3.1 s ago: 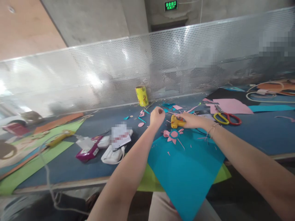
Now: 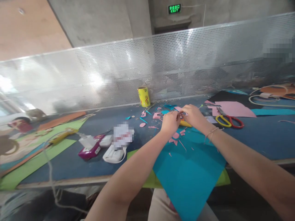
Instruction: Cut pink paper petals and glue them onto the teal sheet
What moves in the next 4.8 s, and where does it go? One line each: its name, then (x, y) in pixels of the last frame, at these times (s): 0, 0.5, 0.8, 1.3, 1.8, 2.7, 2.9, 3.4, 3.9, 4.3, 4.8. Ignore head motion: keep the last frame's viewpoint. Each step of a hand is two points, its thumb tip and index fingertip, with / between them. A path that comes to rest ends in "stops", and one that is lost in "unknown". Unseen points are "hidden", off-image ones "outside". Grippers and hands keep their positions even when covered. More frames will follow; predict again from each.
left hand: (179, 117)/(179, 118) (176, 117)/(179, 118) (177, 118)/(177, 116) (180, 117)/(179, 114) (182, 116)/(180, 114) (182, 116)/(180, 114) (182, 117)/(180, 114) (183, 115)/(179, 114) stops

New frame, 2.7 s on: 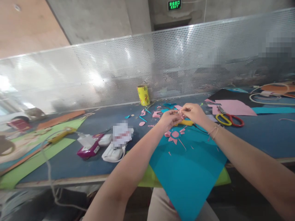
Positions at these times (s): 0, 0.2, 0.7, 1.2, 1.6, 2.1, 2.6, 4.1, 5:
yellow hot glue gun: (183, 122) (183, 122) (183, 122) (183, 122) (183, 122) (183, 122) (177, 120) (181, 110) (182, 109)
thin pink paper strip: (179, 112) (180, 112) (179, 112) (179, 112) (179, 112) (178, 111) (170, 109) (164, 112) (165, 112)
left hand: (182, 115)/(180, 113) (182, 116)/(180, 113) (183, 114)/(179, 112) (181, 116)/(177, 110) (182, 116)/(178, 111) (182, 114)/(178, 111) (173, 109)/(169, 108) (164, 112)/(164, 112) (165, 113)/(164, 112)
right hand: (182, 112)/(181, 114) (181, 113)/(180, 115) (180, 113)/(179, 114) (180, 113)/(178, 113) (180, 113)/(179, 112) (180, 112)/(179, 112) (182, 125)/(178, 122) (178, 114)/(179, 117) (180, 119)/(181, 119)

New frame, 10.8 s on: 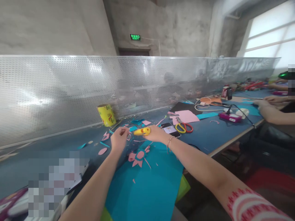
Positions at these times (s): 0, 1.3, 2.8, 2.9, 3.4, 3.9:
yellow hot glue gun: (143, 131) (142, 131) (149, 123) (156, 119) (161, 115) (198, 99)
right hand: (144, 137)/(145, 136) (144, 137)/(144, 136) (147, 131)/(148, 131) (152, 125)/(154, 125) (156, 120)/(157, 120) (194, 103)/(193, 103)

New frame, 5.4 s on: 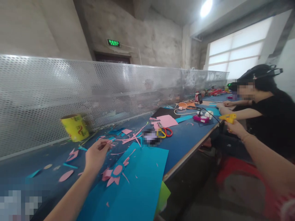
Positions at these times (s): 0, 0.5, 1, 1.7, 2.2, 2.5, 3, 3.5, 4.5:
yellow hot glue gun: (229, 118) (223, 113) (217, 107) (126, 125) (129, 131) (128, 132) (130, 134) (130, 135) (126, 135)
thin pink paper strip: (111, 143) (108, 142) (109, 142) (98, 145) (102, 143) (103, 145) (106, 143) (109, 144) (102, 145)
left hand: (112, 142)/(111, 142) (110, 142)/(108, 143) (111, 141)/(109, 142) (98, 140)/(97, 142) (104, 142)/(101, 144) (107, 143)/(105, 145) (106, 143)/(105, 146) (108, 143)/(108, 144) (99, 143)/(102, 142)

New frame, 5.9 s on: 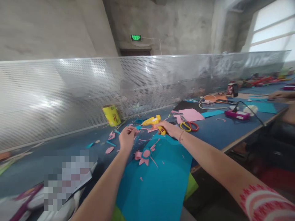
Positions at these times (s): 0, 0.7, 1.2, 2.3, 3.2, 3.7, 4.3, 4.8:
yellow hot glue gun: (153, 121) (156, 123) (156, 122) (174, 108) (171, 107) (154, 125) stops
right hand: (154, 126)/(154, 126) (155, 131)/(158, 130) (154, 131)/(155, 131) (168, 111)/(171, 113) (167, 112)/(168, 113) (152, 133)/(156, 134) (154, 132)/(156, 132) (153, 133)/(153, 131)

